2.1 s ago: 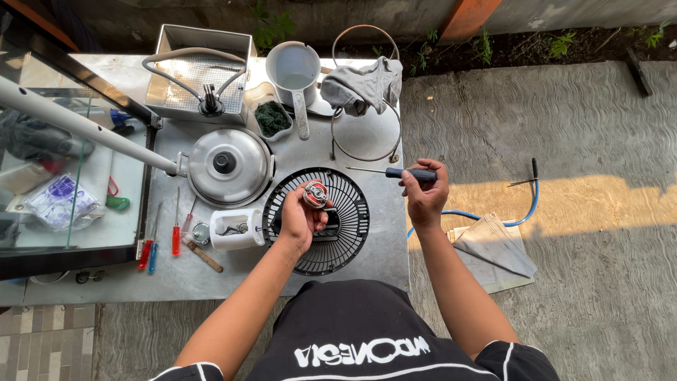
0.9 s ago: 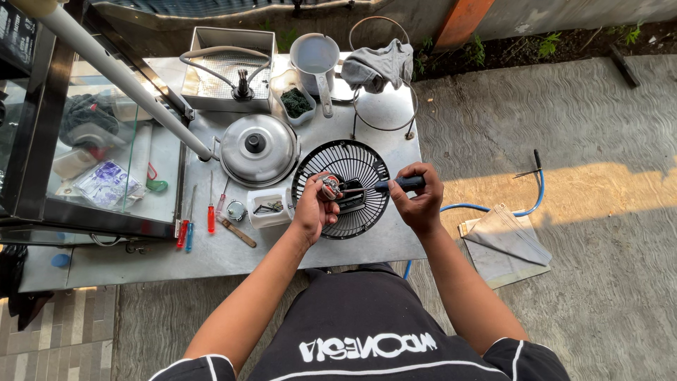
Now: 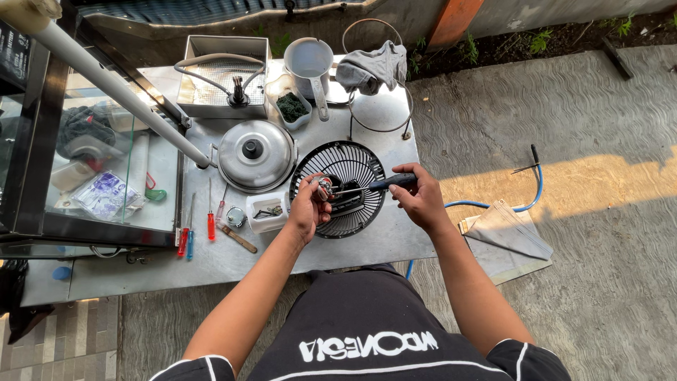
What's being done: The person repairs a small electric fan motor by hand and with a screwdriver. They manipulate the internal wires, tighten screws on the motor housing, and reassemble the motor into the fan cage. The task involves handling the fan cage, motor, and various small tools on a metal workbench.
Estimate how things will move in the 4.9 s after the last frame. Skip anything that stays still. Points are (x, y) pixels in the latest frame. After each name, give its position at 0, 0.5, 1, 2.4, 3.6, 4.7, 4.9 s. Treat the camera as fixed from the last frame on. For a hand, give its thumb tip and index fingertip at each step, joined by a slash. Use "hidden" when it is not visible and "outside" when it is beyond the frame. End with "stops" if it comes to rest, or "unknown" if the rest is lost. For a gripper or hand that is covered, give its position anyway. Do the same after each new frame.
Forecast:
right hand: (391, 185)/(395, 172) (385, 198)/(393, 175) (386, 185)/(392, 182) (383, 183)/(391, 190) (380, 194)/(393, 188) (381, 189)/(388, 177) (388, 173)/(395, 190)

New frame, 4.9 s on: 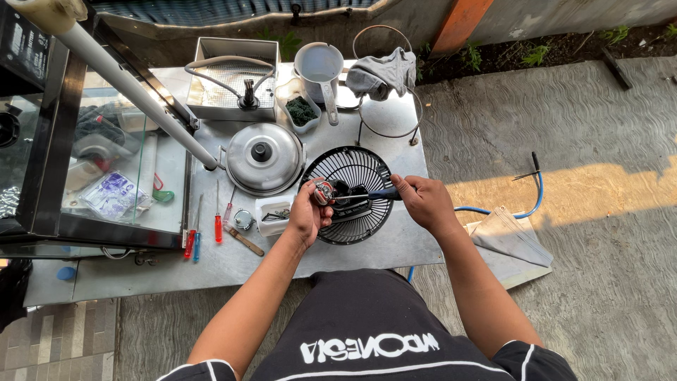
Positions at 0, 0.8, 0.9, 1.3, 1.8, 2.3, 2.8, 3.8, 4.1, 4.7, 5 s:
right hand: (395, 180)/(402, 197) (385, 199)/(393, 175) (384, 197)/(390, 187) (383, 196)/(395, 167) (382, 195)/(392, 197) (383, 198)/(387, 189) (383, 199)/(382, 192) (382, 208)/(384, 197) (381, 219)/(383, 187) (385, 222)/(383, 186) (389, 206)/(388, 182)

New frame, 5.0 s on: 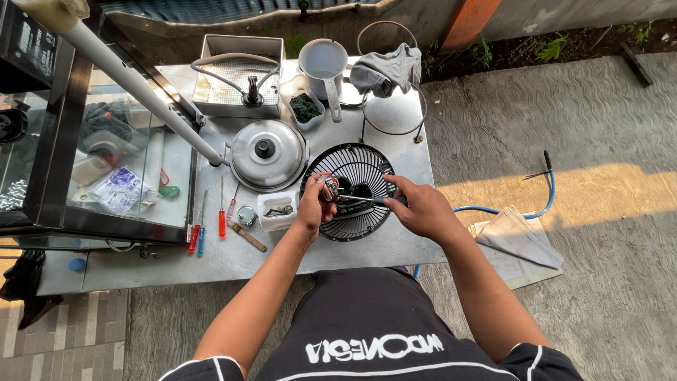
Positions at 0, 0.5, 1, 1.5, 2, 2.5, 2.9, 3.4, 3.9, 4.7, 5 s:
dark-handled screwdriver: (378, 201) (398, 189) (410, 177) (417, 175) (416, 174) (413, 175) (411, 177) (410, 177) (410, 176) (409, 185) (411, 176)
small metal fan motor: (329, 188) (343, 187) (351, 183) (354, 184) (352, 187) (351, 189) (353, 190) (353, 191) (351, 191) (355, 187) (356, 184)
left hand: (319, 181)/(331, 176) (334, 182)/(344, 175) (342, 179)/(349, 172) (342, 180)/(350, 173) (341, 184)/(346, 176) (340, 187)/(345, 179) (343, 186)/(347, 178) (343, 186)/(347, 179) (341, 187)/(346, 179) (346, 183)/(351, 176) (347, 174)/(354, 181)
right hand: (388, 205)/(388, 180) (408, 192)/(407, 174) (425, 183)/(421, 167) (433, 179)/(425, 160) (435, 177)/(420, 154) (432, 182)/(420, 157) (422, 171)/(415, 165) (422, 171)/(418, 165) (422, 178)/(415, 168) (423, 195)/(415, 175) (425, 179)/(418, 171)

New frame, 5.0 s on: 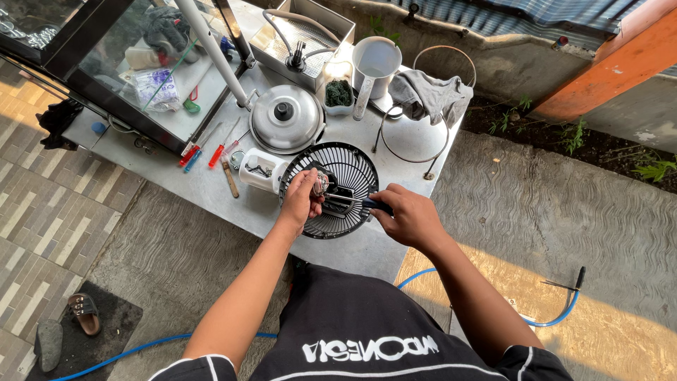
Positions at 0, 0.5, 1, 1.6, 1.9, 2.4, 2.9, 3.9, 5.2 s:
dark-handled screwdriver: (364, 202) (364, 207) (360, 207) (355, 204) (354, 208) (353, 204) (347, 207) (349, 215) (393, 181)
small metal fan motor: (318, 183) (319, 192) (318, 187) (315, 183) (315, 186) (312, 181) (316, 180) (316, 185) (331, 193)
left hand: (313, 169)/(321, 180) (317, 172)/(323, 193) (317, 168)/(322, 187) (314, 164)/(319, 183) (314, 167)/(316, 187) (310, 162)/(312, 178) (314, 163)/(315, 181) (314, 170)/(315, 187) (331, 191)/(334, 185)
right hand: (374, 212)/(374, 201) (374, 214)/(372, 205) (373, 217)/(370, 204) (361, 211)/(353, 193) (354, 217)/(349, 199) (359, 215)/(357, 193) (364, 220)/(342, 201) (351, 227)/(340, 210) (387, 181)/(386, 169)

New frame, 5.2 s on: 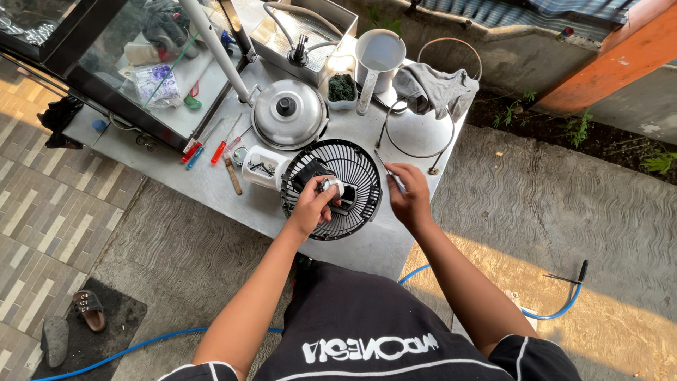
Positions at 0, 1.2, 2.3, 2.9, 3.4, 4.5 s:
dark-handled screwdriver: (394, 177) (386, 191) stops
small metal fan motor: (331, 189) (340, 192) (325, 189) (311, 189) (297, 179) (294, 175)
black plastic motor housing: (309, 176) (315, 181) (292, 177) (290, 185) (282, 197) (284, 190)
left hand: (332, 187)/(334, 181) (347, 204)/(340, 186) (327, 205)/(321, 176) (306, 205)/(310, 177) (291, 178)/(306, 175) (292, 169)/(308, 169)
right hand: (387, 177)/(387, 165) (354, 202)/(345, 178) (343, 198)/(336, 187) (324, 201)/(320, 194) (307, 193)/(314, 199) (304, 187)/(315, 188)

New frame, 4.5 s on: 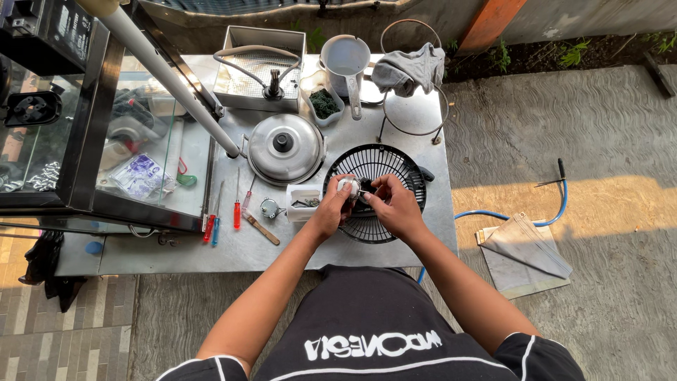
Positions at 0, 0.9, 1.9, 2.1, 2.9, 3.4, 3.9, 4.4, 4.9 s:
small metal fan motor: (349, 189) (350, 190) (358, 190) (362, 190) (381, 179) (399, 172) (405, 162) (412, 162) (412, 168)
black plastic motor housing: (345, 208) (346, 208) (353, 209) (358, 208) (353, 195) (383, 183) (382, 185) (398, 172) (400, 175)
left hand: (346, 184)/(354, 180) (348, 185)/(354, 180) (355, 185)/(362, 180) (360, 185)/(365, 179) (378, 173)/(381, 168) (400, 184)/(368, 164) (378, 202)/(365, 168) (401, 187)/(388, 149) (407, 188)/(396, 157)
right hand: (368, 195)/(375, 191) (368, 195)/(375, 191) (374, 192)/(375, 197) (382, 197)/(388, 185) (403, 194)/(401, 158) (405, 184)/(395, 160) (410, 176)/(398, 151) (417, 175)/(406, 148) (421, 181)/(407, 154)

